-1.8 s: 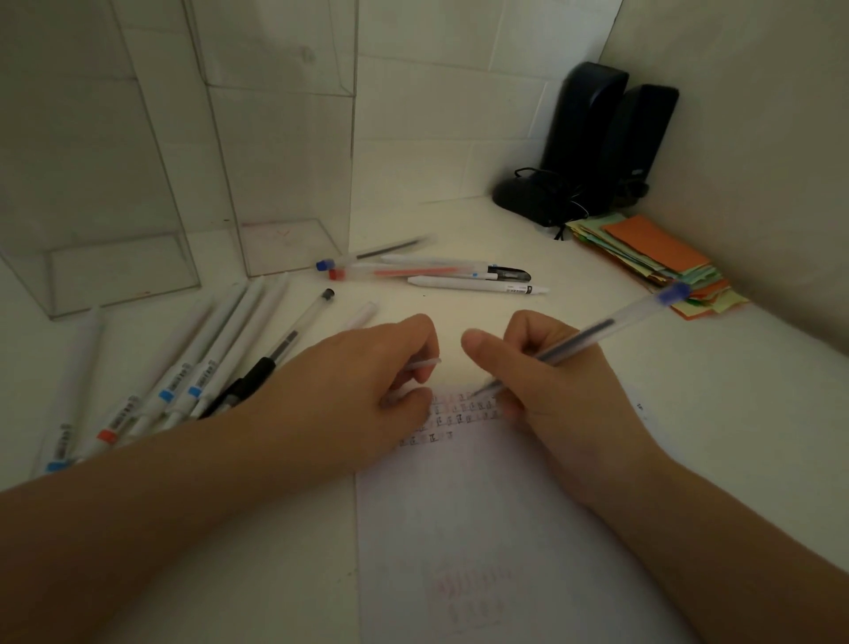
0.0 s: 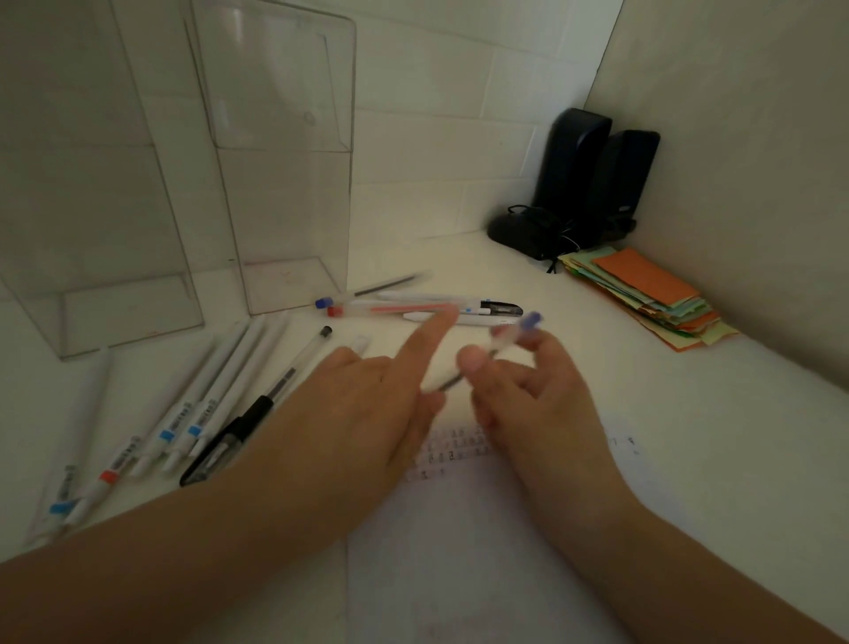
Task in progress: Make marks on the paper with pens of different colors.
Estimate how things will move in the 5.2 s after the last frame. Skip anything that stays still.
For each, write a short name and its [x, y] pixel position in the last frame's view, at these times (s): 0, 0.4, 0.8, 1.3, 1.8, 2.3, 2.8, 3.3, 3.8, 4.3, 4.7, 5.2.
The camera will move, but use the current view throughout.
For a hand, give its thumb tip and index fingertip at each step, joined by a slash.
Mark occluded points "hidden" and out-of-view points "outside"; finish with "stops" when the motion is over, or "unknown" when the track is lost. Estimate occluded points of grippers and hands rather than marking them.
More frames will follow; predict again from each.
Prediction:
clear pen with blue end: [480, 360] [355, 376] hidden hidden hidden [296, 382] stops
clear pen with red end: [398, 309] [398, 309] [398, 309] [398, 309] [416, 324] [490, 405] [542, 384] [562, 392] [558, 398] [556, 395] [552, 393] [586, 389]
left hand: [449, 379]/[457, 296] [358, 371]/[342, 373] [318, 398]/[357, 362] [402, 328]/[392, 305] [422, 329]/[413, 312] [428, 339]/[437, 348] [467, 410]/[472, 410] [490, 428]/[457, 422] [441, 409]/[441, 427] [446, 421]/[445, 425] [441, 427]/[444, 425] [427, 408]/[448, 388]
right hand: [469, 348]/[473, 330] [482, 350]/[471, 342] [476, 352]/[464, 347] [477, 355]/[461, 349] [480, 356]/[464, 348] [430, 377]/[420, 378] [443, 376]/[461, 402] [473, 353]/[468, 408] [456, 420]/[492, 431] [448, 423]/[502, 435] [453, 422]/[492, 437] [479, 384]/[508, 401]

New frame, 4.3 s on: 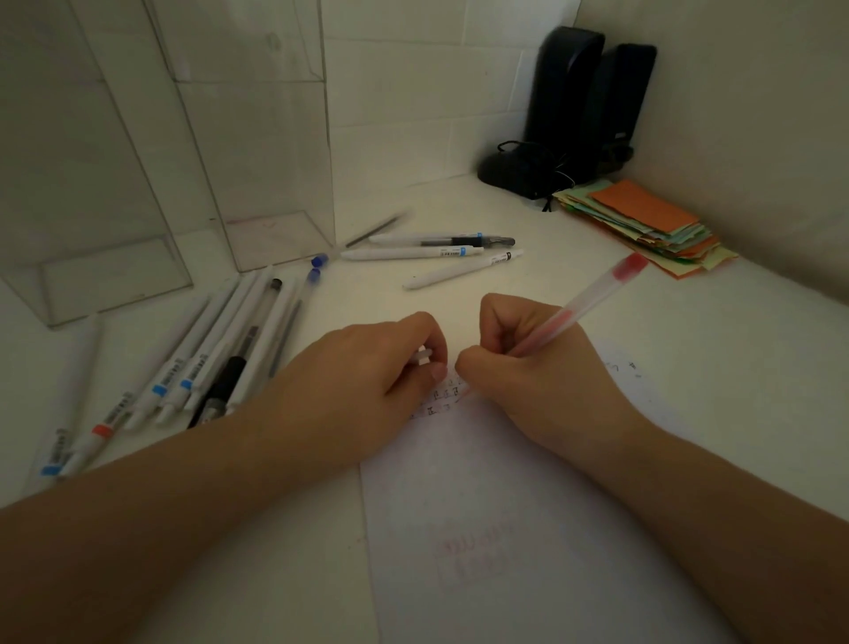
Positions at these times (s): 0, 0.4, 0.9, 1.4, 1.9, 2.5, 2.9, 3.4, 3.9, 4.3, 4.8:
clear pen with red end: [557, 323] [553, 322] [588, 313] [574, 313] [546, 314] [538, 316] [330, 299] [337, 298] [344, 296] stops
white pen with black label: [463, 270] [463, 270] [463, 270] [463, 270] [463, 270] [463, 270] [463, 270] [463, 270] [449, 269] [472, 315] [470, 341]
left hand: [448, 357]/[447, 361] [443, 364]/[446, 362] [428, 345]/[447, 323] [423, 350]/[462, 322] [459, 361]/[465, 346] [477, 377]/[485, 347] [428, 331]/[381, 339] [445, 292]/[439, 256] [434, 270]/[428, 292] [471, 340]/[466, 325] [453, 325]/[463, 337]
right hand: [451, 359]/[505, 364] [456, 359]/[495, 369] [479, 319]/[509, 331] [480, 294]/[513, 324] [512, 248]/[474, 323] [479, 258]/[462, 318] [497, 276]/[484, 262] [491, 288]/[480, 273] [486, 291]/[474, 289] [466, 281]/[475, 238] [462, 299]/[478, 228]

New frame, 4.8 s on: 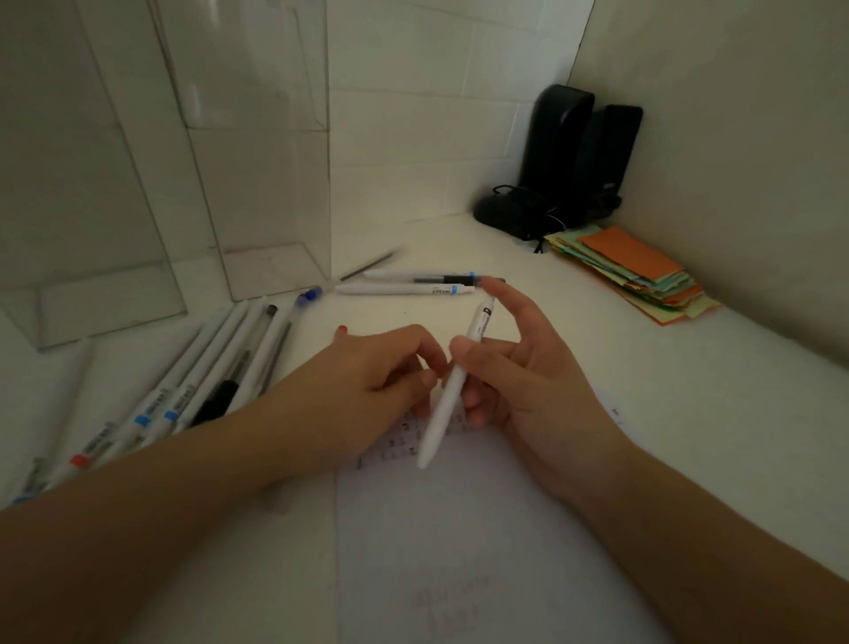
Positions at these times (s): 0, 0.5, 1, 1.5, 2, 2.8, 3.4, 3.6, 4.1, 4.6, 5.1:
white pen with black label: [456, 380] [495, 350] [529, 356] [556, 354] [534, 359] [533, 364] [499, 386] [491, 393] [408, 431] [343, 420] [343, 420]
white pen with blue label: [403, 288] [403, 288] [403, 288] [403, 288] [403, 288] [403, 288] [403, 288] [403, 288] [403, 288] [403, 288] [429, 282]
left hand: [438, 365]/[448, 378] [439, 394]/[439, 387] [441, 407]/[438, 399] [440, 408]/[440, 401] [438, 407]/[438, 400] [441, 408]/[441, 400] [506, 469]/[534, 397] [502, 474]/[522, 420] [465, 496]/[424, 442] [414, 318]/[416, 300] [412, 277]/[407, 275]
right hand: [448, 342]/[467, 273] [501, 304]/[492, 331] [526, 278]/[493, 375] [446, 393]/[481, 409] [434, 404]/[480, 416] [435, 407]/[480, 419] [475, 356]/[488, 347] [455, 359]/[476, 362] [461, 348]/[447, 296] [469, 338]/[463, 306] [479, 322]/[482, 298]

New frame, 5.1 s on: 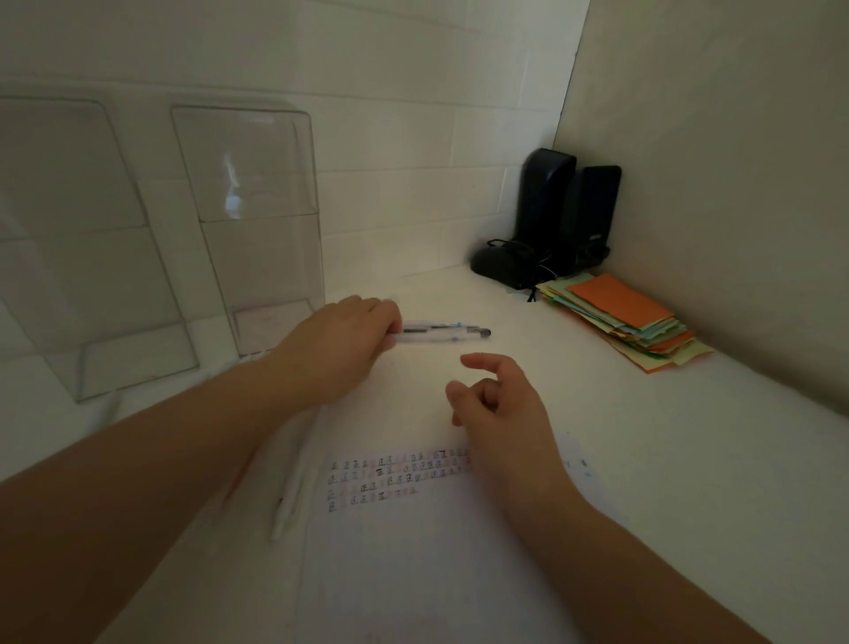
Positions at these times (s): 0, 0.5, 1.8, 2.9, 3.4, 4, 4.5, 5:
white pen with blue label: [411, 336] [426, 420] [516, 405] [500, 413] [511, 427] [420, 432] [307, 405] [307, 405]
clear pen with blue end: [353, 324] [353, 324] [353, 324] [353, 324] [353, 324] [353, 324] [353, 324] [370, 367]
left hand: [395, 332]/[392, 329] [435, 419]/[440, 419] [417, 452]/[416, 444] [417, 451]/[417, 448] [432, 425]/[453, 398] [451, 533]/[453, 497] [389, 411]/[372, 408] [381, 309]/[391, 293]
right hand: [449, 375]/[452, 352] [446, 365]/[456, 315] [441, 430]/[471, 440] [424, 440]/[456, 453] [446, 370]/[446, 399] [417, 418]/[398, 383] [440, 398]/[439, 350] [437, 391]/[436, 349]

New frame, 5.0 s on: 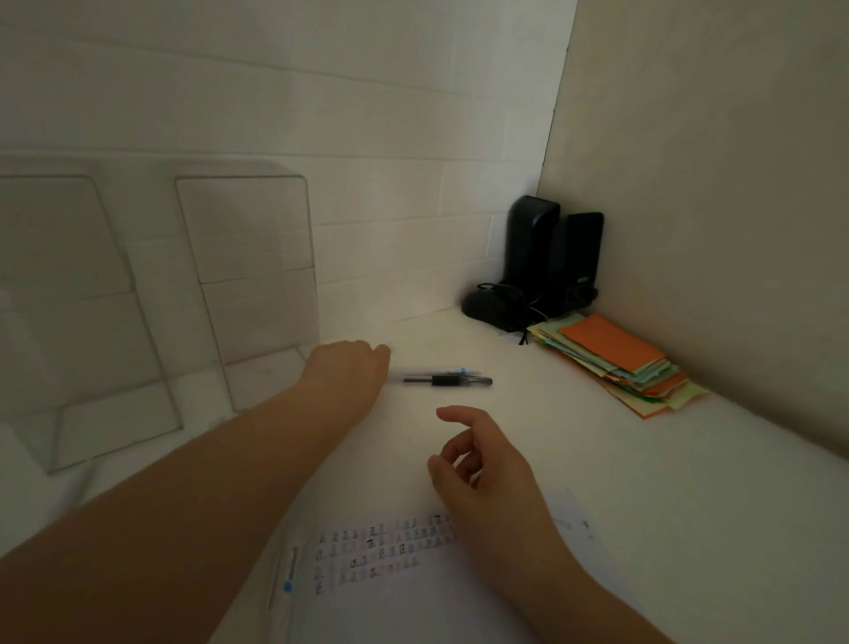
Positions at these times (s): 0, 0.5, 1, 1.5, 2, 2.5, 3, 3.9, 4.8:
clear pen with blue end: [359, 425] [387, 505] [499, 482] [476, 496] [524, 445] [511, 504] [505, 502] [522, 490] [486, 514]
left hand: [373, 359]/[382, 342] [429, 466]/[415, 452] [433, 487]/[447, 481] [445, 507]/[447, 512] [428, 479]/[417, 497] [425, 465]/[410, 499] [429, 490]/[413, 497] [398, 473]/[423, 484] [443, 523]/[462, 488]
right hand: [430, 450]/[428, 406] [413, 468]/[397, 404] [415, 452]/[428, 477] [409, 446]/[423, 503] [448, 447]/[472, 486] [424, 509]/[461, 521] [424, 510]/[459, 529] [435, 482]/[474, 508] [458, 462]/[449, 518]

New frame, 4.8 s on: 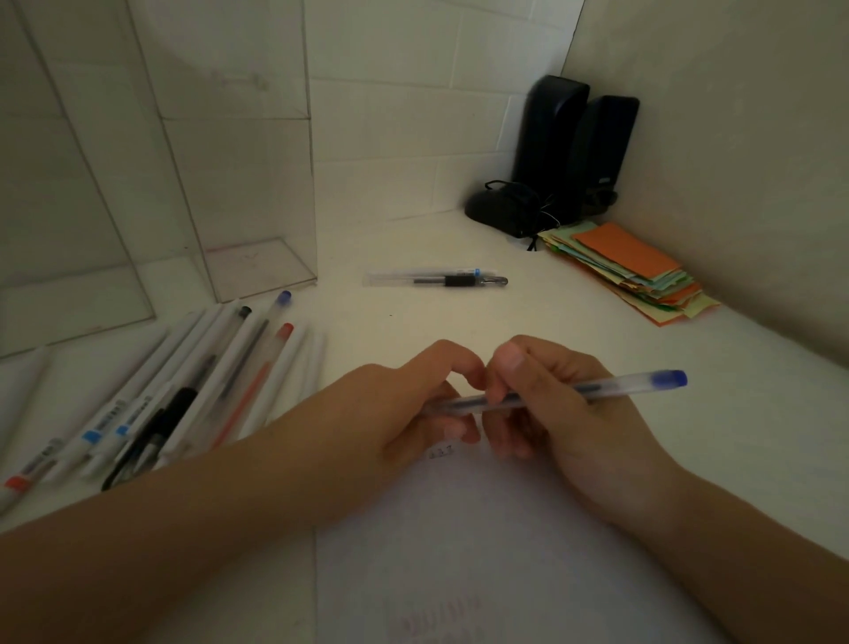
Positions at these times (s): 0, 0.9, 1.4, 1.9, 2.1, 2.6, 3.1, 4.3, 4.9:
clear pen with blue end: [557, 394] [368, 326] hidden hidden hidden [305, 358] stops
clear pen with black grip: [436, 280] [436, 280] [436, 280] [449, 281] [443, 297] [528, 396] [580, 366] [601, 365] [573, 363]
black pen cap with clip: hidden hidden hidden hidden hidden [478, 344] [465, 375] [431, 349] [422, 382]
left hand: [479, 413]/[498, 379] [385, 354]/[386, 346] [386, 333]/[354, 362] [450, 276]/[450, 257] [457, 290]/[449, 276] [494, 366]/[490, 361] [493, 385]/[492, 394] [453, 343]/[451, 359] [462, 389]/[462, 384]
right hand: [504, 347]/[494, 406] [454, 371]/[447, 337] [453, 375]/[445, 377] [483, 350]/[470, 351] [483, 351]/[471, 350] [470, 370]/[459, 362] [480, 357]/[500, 377] [483, 356]/[508, 390] [466, 385]/[510, 408]

